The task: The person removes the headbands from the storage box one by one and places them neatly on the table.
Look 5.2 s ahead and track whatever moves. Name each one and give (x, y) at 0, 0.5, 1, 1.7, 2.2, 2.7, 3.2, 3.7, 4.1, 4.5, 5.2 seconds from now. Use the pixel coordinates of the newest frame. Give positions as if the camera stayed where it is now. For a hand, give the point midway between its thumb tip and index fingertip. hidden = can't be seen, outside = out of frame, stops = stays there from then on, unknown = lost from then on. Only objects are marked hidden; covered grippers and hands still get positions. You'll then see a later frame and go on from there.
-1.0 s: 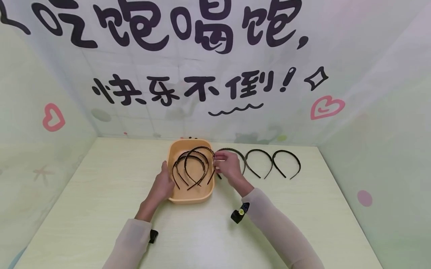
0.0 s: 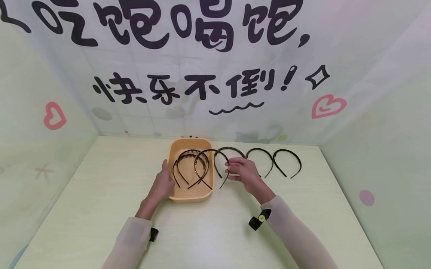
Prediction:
black toothed headband: (212, 167) (223, 176) (231, 183) (233, 194) stops
right hand: (222, 163) (232, 172) (240, 180) (242, 191) (240, 192) (240, 193) (246, 190) (231, 175) (209, 169) (194, 164) (192, 160)

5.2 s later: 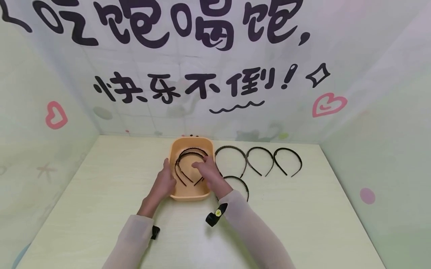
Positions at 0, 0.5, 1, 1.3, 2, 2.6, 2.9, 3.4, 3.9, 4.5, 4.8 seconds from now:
black long-toothed headband: (191, 169) (187, 164) (185, 167) (186, 166) (193, 165) (200, 165) (204, 163) (209, 164) (212, 166) (216, 168) (224, 170)
right hand: (192, 159) (189, 158) (190, 157) (189, 158) (198, 156) (205, 156) (209, 155) (218, 156) (221, 160) (226, 162) (234, 165)

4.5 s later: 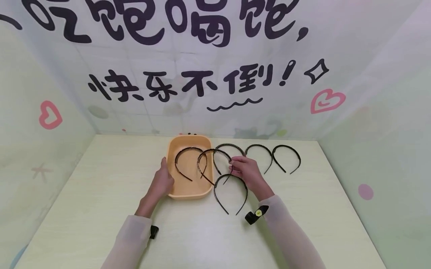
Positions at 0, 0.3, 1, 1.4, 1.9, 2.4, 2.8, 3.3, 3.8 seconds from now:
black long-toothed headband: (215, 167) (222, 169) (240, 177) (253, 182) (264, 190) stops
right hand: (225, 160) (232, 163) (250, 171) (262, 177) (273, 185) (274, 187) stops

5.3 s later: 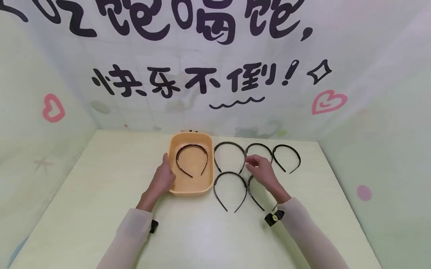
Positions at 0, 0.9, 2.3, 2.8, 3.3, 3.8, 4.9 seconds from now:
black long-toothed headband: (192, 160) (192, 160) (187, 159) (187, 161) (189, 159) (200, 156) (240, 162)
right hand: (239, 162) (189, 153) (192, 152) (192, 154) (197, 153) (210, 151) (251, 158)

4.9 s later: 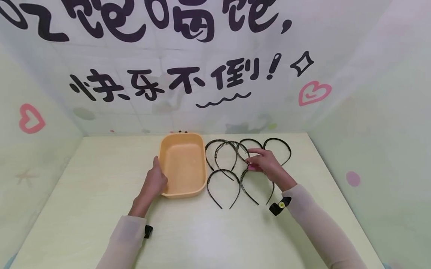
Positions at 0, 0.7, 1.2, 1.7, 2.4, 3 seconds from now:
black long-toothed headband: (232, 159) (261, 169) (278, 175) (287, 178) (289, 181) (289, 182)
right hand: (242, 154) (270, 164) (286, 170) (294, 174) (298, 178) (297, 178)

